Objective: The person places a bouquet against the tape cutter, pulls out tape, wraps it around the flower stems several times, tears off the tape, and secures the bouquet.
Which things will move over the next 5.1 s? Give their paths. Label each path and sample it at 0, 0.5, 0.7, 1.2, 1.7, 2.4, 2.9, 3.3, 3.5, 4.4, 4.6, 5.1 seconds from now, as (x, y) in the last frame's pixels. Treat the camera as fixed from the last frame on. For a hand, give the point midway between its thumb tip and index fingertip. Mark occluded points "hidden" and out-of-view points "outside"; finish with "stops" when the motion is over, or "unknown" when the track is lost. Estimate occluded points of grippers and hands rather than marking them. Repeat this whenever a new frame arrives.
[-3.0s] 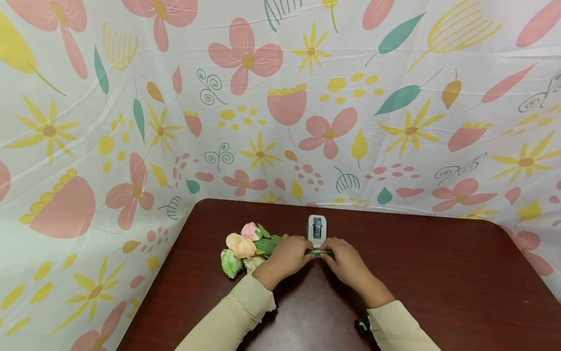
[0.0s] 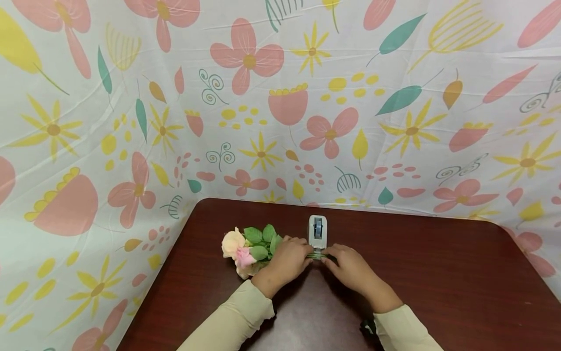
left hand: (321, 259) (322, 257) (323, 258) (323, 260) (323, 268) (322, 271) (323, 269) (324, 268) (324, 268) (323, 265) (323, 264) (324, 260)
right hand: (330, 258) (330, 257) (329, 257) (330, 260) (330, 269) (330, 273) (330, 271) (328, 268) (330, 265) stops

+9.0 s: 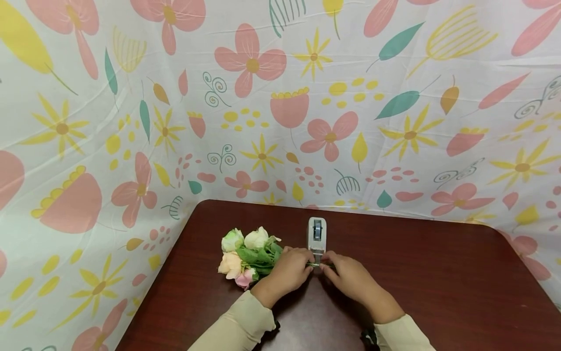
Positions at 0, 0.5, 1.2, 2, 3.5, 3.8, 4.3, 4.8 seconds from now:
right hand: (330, 266) (331, 264) (331, 261) (332, 261) (326, 250) stops

